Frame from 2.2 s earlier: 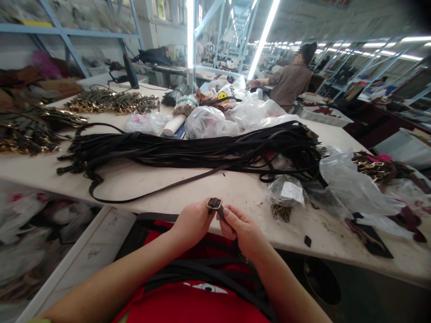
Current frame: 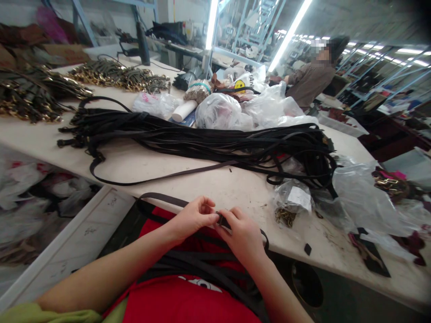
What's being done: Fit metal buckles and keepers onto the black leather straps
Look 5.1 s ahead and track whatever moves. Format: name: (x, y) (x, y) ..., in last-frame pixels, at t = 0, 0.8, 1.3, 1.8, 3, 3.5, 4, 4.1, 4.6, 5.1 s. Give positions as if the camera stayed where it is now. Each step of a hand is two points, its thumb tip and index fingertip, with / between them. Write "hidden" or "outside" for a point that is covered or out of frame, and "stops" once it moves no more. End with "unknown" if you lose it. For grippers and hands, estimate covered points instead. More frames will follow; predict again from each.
black leather strap with buckle: (176, 202) (155, 215) (174, 266) hidden hidden hidden hidden hidden hidden hidden
black leather strap with buckle: (178, 173) (178, 173) (178, 173) (180, 170) (198, 170) (194, 186) (187, 210) (215, 192) (227, 196) (232, 204)
right hand: (220, 223)/(222, 213) (305, 289)/(300, 273) unknown

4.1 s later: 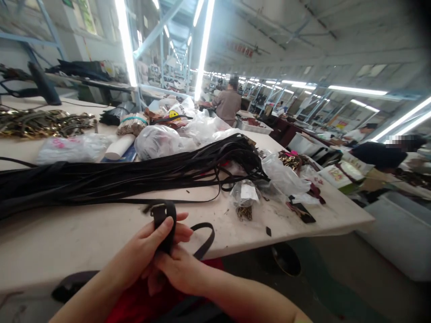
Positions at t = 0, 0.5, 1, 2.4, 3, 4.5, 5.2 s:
black leather strap with buckle: (168, 229) (181, 228) (189, 233) (178, 241) (178, 246) (195, 241) (187, 237)
small metal keeper ring: hidden hidden (238, 207) (207, 220) (207, 221) hidden hidden
left hand: (166, 220)/(173, 219) (182, 233)/(176, 234) (191, 230)/(187, 245) (175, 241)/(175, 248) (175, 242)/(174, 251) (184, 232)/(190, 234) (176, 239)/(186, 228)
right hand: (153, 253)/(143, 278) (242, 214)/(243, 217) (241, 208)/(239, 207) (210, 225)/(208, 223) (212, 228)/(209, 224) (204, 224)/(198, 237) (189, 232)/(189, 242)

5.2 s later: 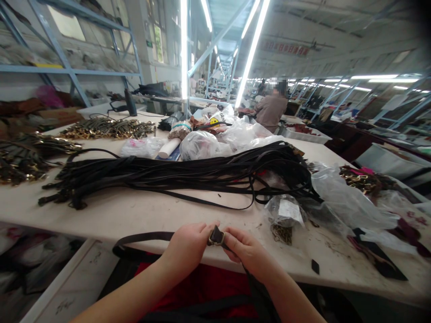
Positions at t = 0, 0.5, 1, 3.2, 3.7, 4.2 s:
black leather strap with buckle: (215, 237) (216, 236) (203, 215) hidden hidden hidden
left hand: (206, 235)/(216, 228) (211, 235)/(205, 239) (218, 248)/(212, 247) (91, 272)/(84, 287) (96, 187)/(98, 187) (200, 226)/(205, 226)
right hand: (221, 231)/(219, 242) (219, 231)/(214, 235) (226, 242)/(218, 234) unknown

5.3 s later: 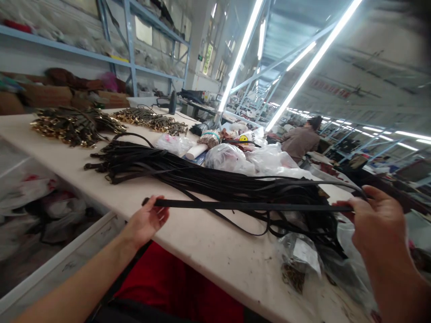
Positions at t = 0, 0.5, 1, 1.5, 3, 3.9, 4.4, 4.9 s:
black leather strap with buckle: (246, 206) (235, 240) (220, 293) (220, 242) (223, 250) (230, 247) (235, 249) (240, 264)

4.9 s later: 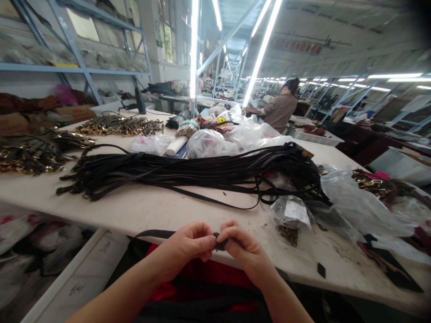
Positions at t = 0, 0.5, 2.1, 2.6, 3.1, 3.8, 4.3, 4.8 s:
black leather strap with buckle: (218, 240) (184, 232) outside hidden hidden hidden hidden hidden
black leather strap with buckle: hidden hidden hidden hidden (166, 181) (218, 182) (217, 231) (207, 288)
right hand: (225, 242)/(218, 246) (228, 241)/(220, 231) outside unknown

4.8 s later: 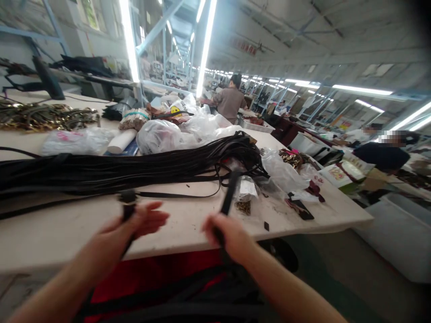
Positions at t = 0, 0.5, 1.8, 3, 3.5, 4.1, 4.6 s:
black leather strap with buckle: (168, 292) (176, 222) (176, 238) (187, 221) (186, 238) (144, 228) (144, 233)
small metal keeper ring: hidden hidden (184, 237) (218, 282) hidden hidden hidden
right hand: (216, 213)/(209, 232) (242, 209)/(241, 210) (198, 230)/(188, 224) (191, 208)/(182, 210) (193, 236)/(183, 244) (188, 227)/(180, 224) (187, 226)/(181, 223)

